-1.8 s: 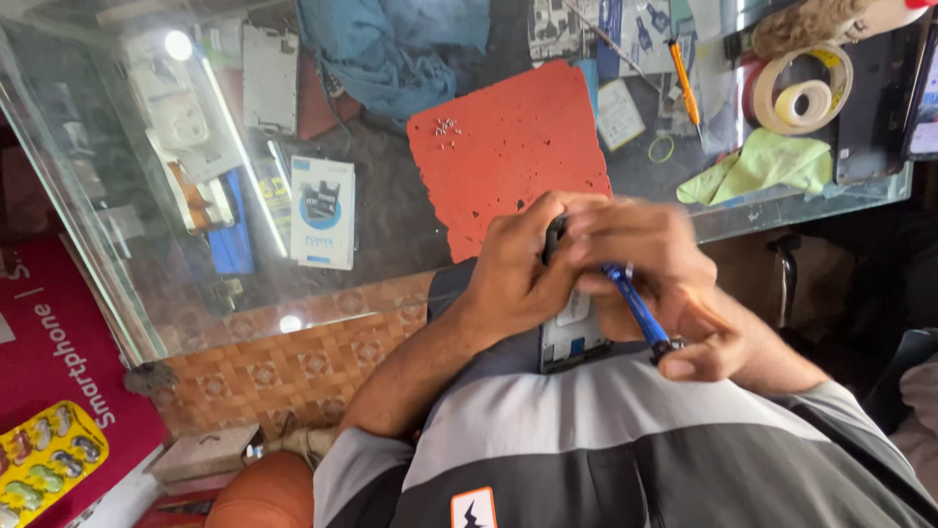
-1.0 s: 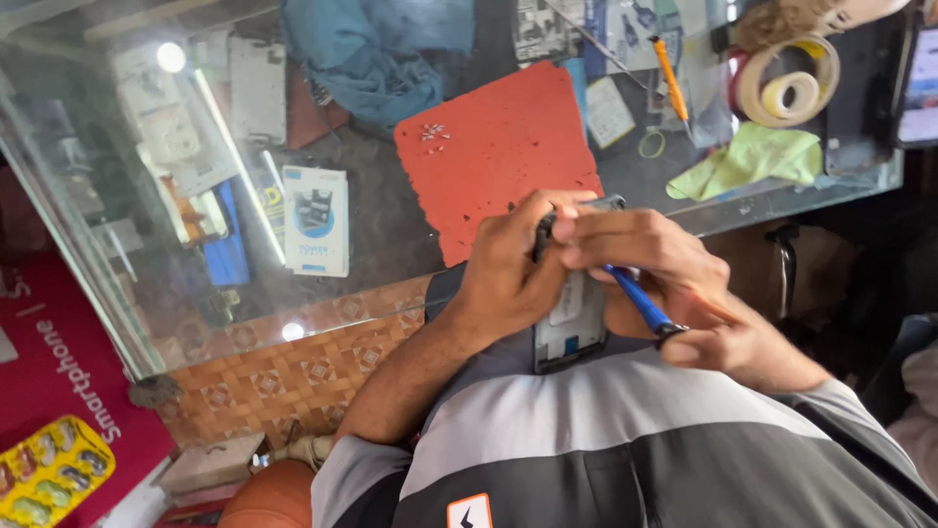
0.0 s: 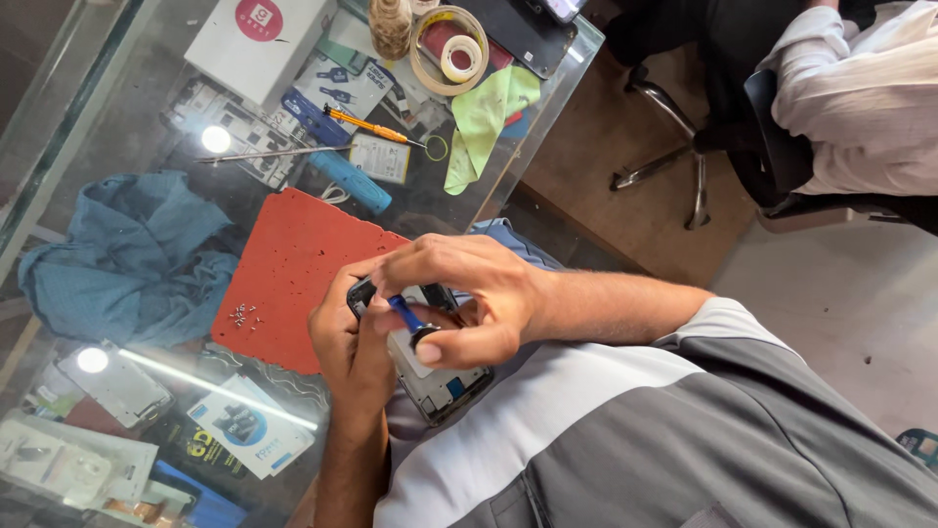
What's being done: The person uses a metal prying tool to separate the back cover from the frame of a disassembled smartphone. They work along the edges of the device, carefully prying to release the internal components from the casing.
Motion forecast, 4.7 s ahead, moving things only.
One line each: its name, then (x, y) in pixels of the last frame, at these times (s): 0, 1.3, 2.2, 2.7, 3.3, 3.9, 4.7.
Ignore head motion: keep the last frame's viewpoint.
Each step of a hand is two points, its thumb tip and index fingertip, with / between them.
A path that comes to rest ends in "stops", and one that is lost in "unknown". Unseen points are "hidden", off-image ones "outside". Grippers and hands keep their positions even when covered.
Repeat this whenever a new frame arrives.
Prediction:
blue disassembled smartphone: (422, 352) (423, 365) (393, 338) (367, 325) (335, 327) (305, 305) (348, 287)
blue screwdriver: (406, 315) (507, 338) (444, 219) (383, 167) (363, 168) stops
left hand: (385, 292)/(393, 265) (376, 327)/(401, 293) (334, 310)/(351, 276) (343, 325)/(287, 300) (322, 326)/(256, 302) (274, 326)/(220, 313) (381, 318)/(315, 294)
right hand: (421, 355)/(408, 316) (564, 386)/(428, 320) (389, 251)/(417, 208) (384, 194)/(376, 192) (374, 205)/(357, 191) (398, 270)/(403, 284) (356, 241)/(337, 225)

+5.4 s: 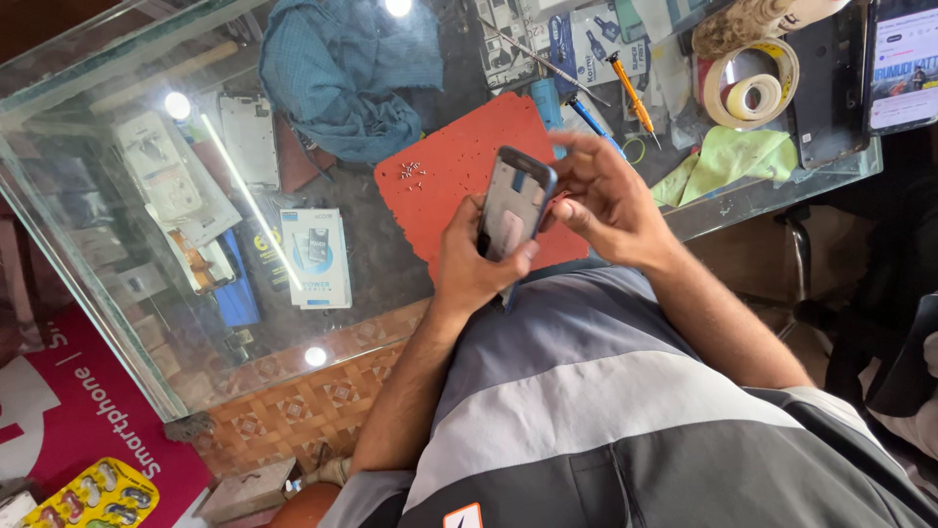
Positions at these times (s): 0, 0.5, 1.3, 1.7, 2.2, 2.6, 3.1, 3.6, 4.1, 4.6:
blue disassembled smartphone: (516, 217) (464, 221) (465, 253) (442, 241) (434, 238) (435, 238) (442, 241) (441, 246) (451, 244) (451, 222)
metal prying tool: (545, 65) (545, 65) (564, 44) (669, 181) (683, 272) (655, 305) (670, 287) (681, 244) (664, 199) (686, 182)
left hand: (535, 244)/(505, 205) (488, 220)/(461, 198) (476, 247)/(437, 210) (448, 239)/(411, 193) (448, 245)/(402, 204) (450, 245)/(411, 215) (460, 256)/(421, 230) (461, 264)/(420, 235) (451, 244)/(424, 206) (380, 257)/(383, 182)
right hand: (560, 207)/(552, 148) (583, 109)/(590, 101) (575, 62)/(569, 40) (619, 201)/(629, 187) (575, 242)/(604, 240) (558, 253)/(590, 258) (557, 245)/(578, 250) (563, 234)/(587, 234) (579, 232)/(601, 229) (626, 188)/(640, 186)

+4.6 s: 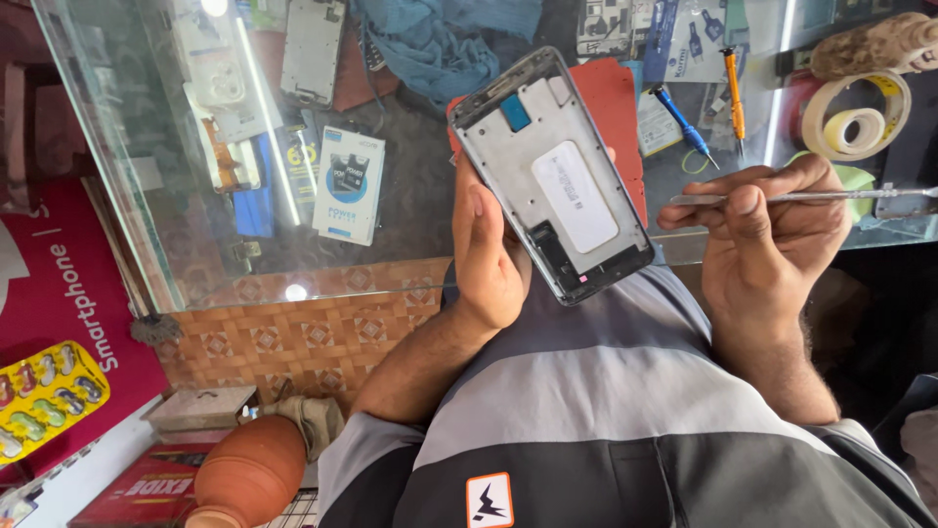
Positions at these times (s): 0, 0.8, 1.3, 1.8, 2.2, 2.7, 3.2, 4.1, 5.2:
blue disassembled smartphone: (553, 176) (565, 176) (565, 169) (555, 164) (559, 160) (566, 158) (561, 150) (604, 264) (532, 208)
metal prying tool: (813, 197) (800, 199) (786, 312) (786, 324) (771, 374) (742, 352) (745, 344) (794, 231) (822, 253)
left hand: (475, 191)/(487, 116) (469, 208)/(509, 130) (458, 162)/(521, 78) (459, 146)/(585, 105) (464, 141)/(603, 105) (469, 146)/(611, 123) (474, 147)/(594, 107) (545, 178)/(631, 229) (569, 210)/(570, 161)
right hand: (746, 188)/(755, 191) (741, 196)/(751, 203) (664, 261)/(680, 263) (671, 297)/(688, 296) (640, 306)/(664, 325) (623, 296)/(635, 314) (636, 281)/(637, 303) (673, 183)/(709, 178) (703, 207)/(732, 203)

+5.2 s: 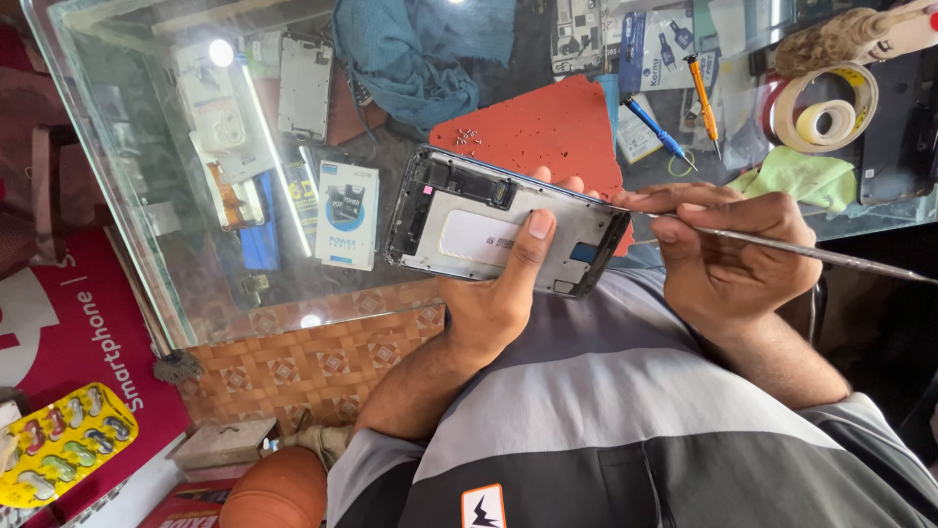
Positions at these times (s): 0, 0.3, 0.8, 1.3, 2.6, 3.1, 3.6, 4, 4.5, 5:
blue disassembled smartphone: (509, 223) (509, 224) (519, 245) (534, 241) (525, 245) (513, 252) (534, 247) (545, 250) (552, 243) (589, 217)
metal prying tool: (784, 246) (759, 305) (719, 316) (795, 197) (799, 378) (818, 269) (809, 252) (813, 252) (805, 244) (822, 256)
left hand: (543, 222)/(541, 176) (546, 222)/(542, 179) (561, 231)/(557, 185) (575, 245)/(576, 206) (552, 266)/(566, 230) (528, 273)/(542, 243) (569, 263)/(585, 232) (573, 264)/(592, 196) (528, 265)/(596, 180) (611, 247)/(554, 161)
right hand: (666, 210)/(696, 204) (636, 218)/(674, 219) (625, 205)/(656, 228) (689, 205)/(721, 218) (673, 308)/(731, 306) (769, 254)/(807, 233) (743, 227)/(763, 225) (725, 227)/(747, 226) (693, 230)/(716, 231) (698, 221)/(718, 225)

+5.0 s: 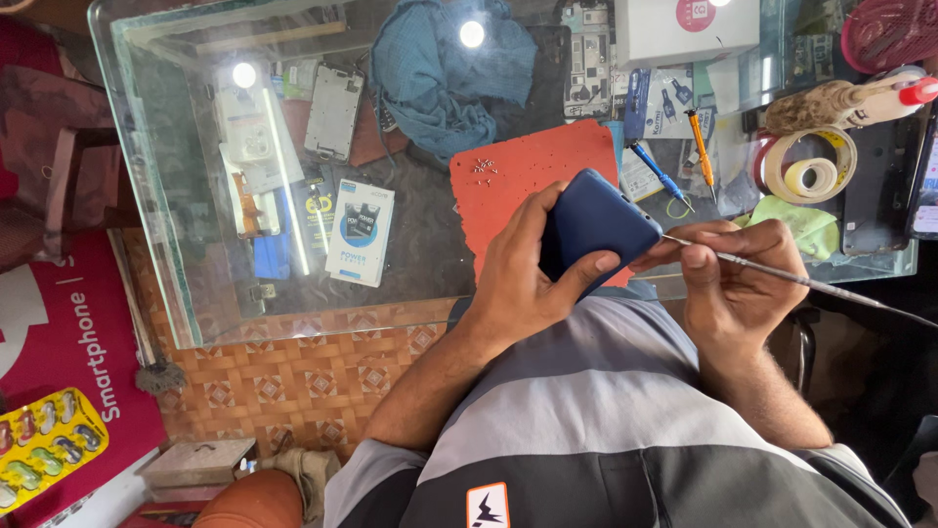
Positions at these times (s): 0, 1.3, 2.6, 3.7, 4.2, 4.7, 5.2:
blue disassembled smartphone: (598, 235) (596, 274) (563, 228) (564, 278) (571, 282) (571, 280) (584, 283)
metal prying tool: (803, 280) (761, 275) (629, 276) (762, 287) (754, 297) (717, 322) (720, 337)
left hand: (617, 262)/(570, 183) (591, 227)/(615, 219) (598, 256)/(556, 183) (587, 236)/(572, 222) (594, 243)/(584, 219) (594, 241)/(585, 223) (606, 246)/(598, 235)
right hand: (696, 244)/(712, 250) (715, 233)/(709, 227) (589, 249)/(595, 230) (649, 248)/(663, 231) (651, 238)/(676, 235) (639, 242)/(664, 249) (640, 244)/(669, 250)

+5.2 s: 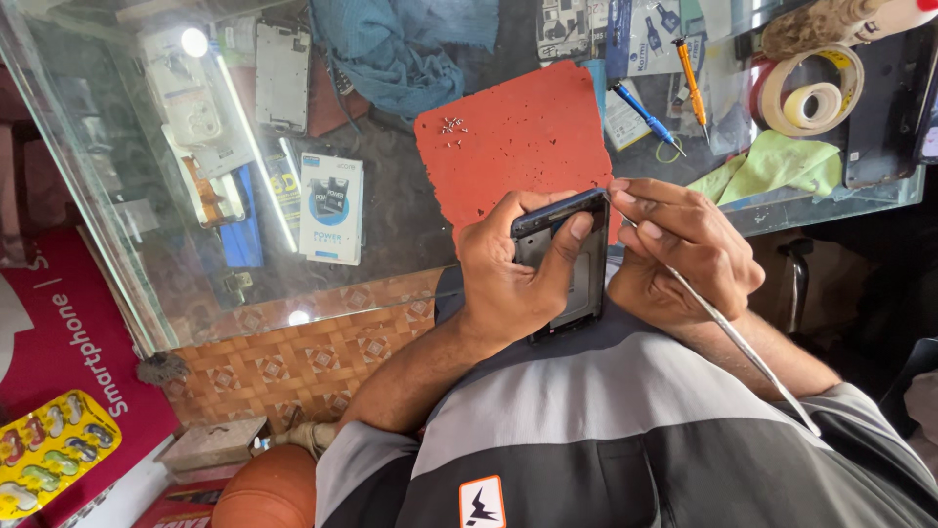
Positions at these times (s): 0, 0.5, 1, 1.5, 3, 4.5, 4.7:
blue disassembled smartphone: (563, 261) (567, 265) (574, 268) (582, 257) (587, 265) (585, 271) (591, 275)
metal prying tool: (714, 314) (783, 228) (802, 264) (841, 278) (827, 283) (810, 306) (829, 250)
left hand: (584, 217)/(575, 205) (594, 228)/(584, 210) (600, 230)/(596, 213) (603, 216)/(596, 198) (617, 216)/(604, 206) (610, 225)/(601, 211) (620, 234)/(614, 216)
right hand: (620, 214)/(652, 220) (641, 205)/(675, 196) (657, 219)/(680, 215) (673, 213)/(691, 207) (688, 214)/(719, 218) (661, 206)/(695, 223) (673, 214)/(709, 217)

